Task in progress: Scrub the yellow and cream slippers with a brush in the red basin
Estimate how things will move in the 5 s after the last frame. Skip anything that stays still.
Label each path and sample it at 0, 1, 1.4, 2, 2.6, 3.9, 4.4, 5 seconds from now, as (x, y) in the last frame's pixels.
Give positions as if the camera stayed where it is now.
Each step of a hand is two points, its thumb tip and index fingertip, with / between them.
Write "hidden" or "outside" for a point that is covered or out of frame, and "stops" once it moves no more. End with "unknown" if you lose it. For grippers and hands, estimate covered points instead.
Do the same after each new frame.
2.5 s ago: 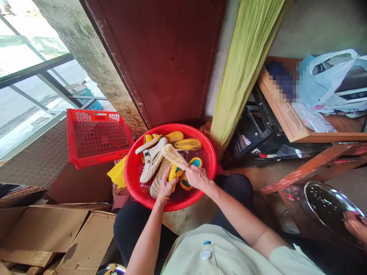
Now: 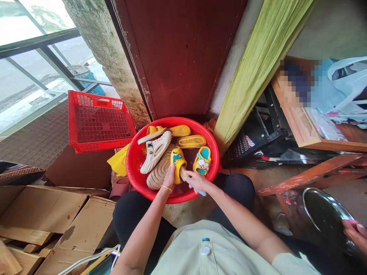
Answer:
scrub brush with blue handle: (187, 177) (187, 176) (206, 170) (209, 167) (207, 168) (182, 174) (183, 175) (188, 169)
yellow slipper with green dinosaur: (178, 163) (180, 164) (188, 166) (199, 165) (194, 148) hidden (179, 158) (186, 157)
left hand: (175, 164)/(178, 162) (173, 164)/(176, 162) (181, 167)/(178, 163) (179, 162)/(185, 165) (170, 157)/(167, 149) unknown
right hand: (188, 180)/(183, 172) (188, 181)/(182, 180) (216, 181)/(207, 173) (213, 175)/(207, 166) (210, 175)/(205, 167) (191, 185)/(182, 180) (187, 183)/(179, 180) (194, 181)/(186, 174)

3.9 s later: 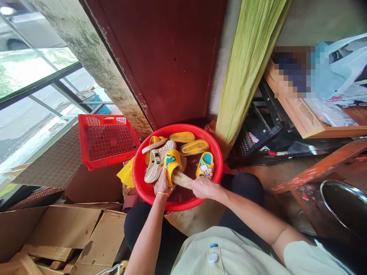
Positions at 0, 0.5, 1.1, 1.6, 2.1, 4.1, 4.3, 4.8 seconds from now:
scrub brush with blue handle: (185, 181) (186, 181) (192, 174) (200, 168) (209, 161) (190, 186) (193, 181) (204, 171)
yellow slipper with green dinosaur: hidden (177, 166) (184, 165) (184, 164) (183, 157) (200, 160) stops
yellow strap sandal with navy insole: (194, 147) (194, 147) (194, 147) (194, 147) (194, 147) hidden hidden (174, 170)
right hand: (195, 191)/(186, 187) (192, 189)/(184, 187) (198, 187)/(190, 180) unknown

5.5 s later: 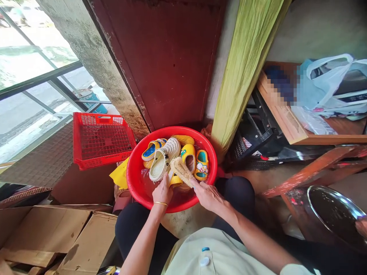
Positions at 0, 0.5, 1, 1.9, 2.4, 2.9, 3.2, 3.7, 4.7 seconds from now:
scrub brush with blue handle: (185, 173) (179, 159) (183, 159) (182, 160) (181, 162) (183, 168) (188, 167) (189, 168) (190, 171)
right hand: (195, 191)/(189, 180) (187, 177)/(180, 167) (191, 172)/(186, 162) (188, 175)/(184, 164) (186, 175)/(181, 164) (188, 182)/(183, 172) (193, 175)/(191, 165) (191, 172)/(188, 169) (193, 180)/(189, 173)

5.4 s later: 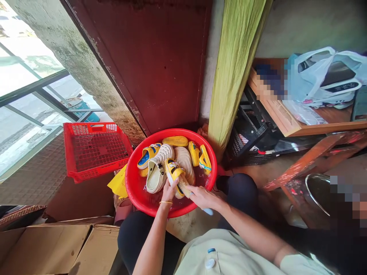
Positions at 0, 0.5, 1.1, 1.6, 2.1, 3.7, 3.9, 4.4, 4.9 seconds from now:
scrub brush with blue handle: (187, 189) (187, 192) (186, 196) (184, 192) (199, 161) (194, 157) (191, 154) (188, 138) (179, 154)
cream clog: (159, 167) (159, 167) (159, 167) (159, 167) (159, 167) (170, 165) (170, 159) (174, 152) (179, 161)
left hand: (178, 178)/(176, 175) (170, 178)/(174, 179) (167, 180)/(168, 178) (165, 180)/(167, 178) (166, 178)/(158, 172) (166, 161)/(165, 165) (165, 160)/(164, 163) (166, 158)/(166, 156) (172, 160)/(174, 162)

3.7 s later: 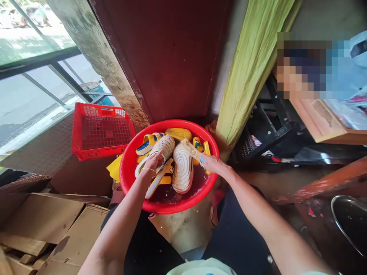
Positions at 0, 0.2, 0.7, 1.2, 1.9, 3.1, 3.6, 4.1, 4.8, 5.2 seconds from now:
scrub brush with blue handle: (194, 152) (192, 148) (190, 129) (178, 146) (181, 140) (183, 137) (162, 162) (161, 159) (168, 165) (167, 161)
cream clog: (158, 154) (158, 152) (164, 144) (172, 155) (163, 159) (177, 161) (167, 166) (159, 169) (162, 169) (163, 171)
left hand: (163, 152)/(162, 157) (163, 151)/(161, 154) (161, 148)/(163, 146) (169, 152)/(172, 155) (174, 165)/(180, 162) (173, 157)/(174, 157) unknown
right hand: (204, 163)/(198, 154) (203, 161)/(198, 151) (196, 148)/(197, 136) (193, 159)/(191, 149) (193, 157)/(190, 146) (190, 151)/(188, 143) (177, 175)/(170, 165) (175, 173)/(169, 163) (181, 179)/(174, 170) (177, 177)/(171, 169)

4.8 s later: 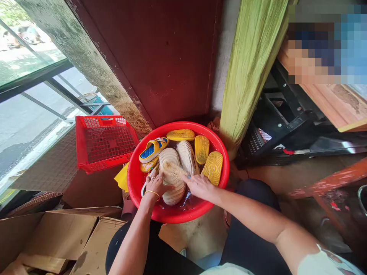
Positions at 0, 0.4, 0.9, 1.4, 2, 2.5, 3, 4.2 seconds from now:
scrub brush with blue handle: (175, 171) (174, 166) (185, 166) (192, 163) (192, 164) (200, 152) (197, 153) (182, 153)
yellow slipper with dark insole: (181, 135) (181, 135) (181, 135) (181, 135) (180, 133) (173, 152) (176, 164) (186, 164)
left hand: (169, 186)/(165, 174) (170, 186)/(165, 172) (163, 165)/(162, 161) (173, 138)/(177, 132) (172, 138)/(176, 133) (166, 152)/(166, 156) (174, 176)/(167, 171) (178, 179)/(174, 170)
right hand: (191, 184)/(183, 175) (187, 182)/(179, 174) (200, 174)/(194, 170) (209, 171)/(201, 167) (209, 170)/(201, 167) (213, 160)/(205, 155) (204, 166)/(199, 156) (201, 169)/(192, 159)

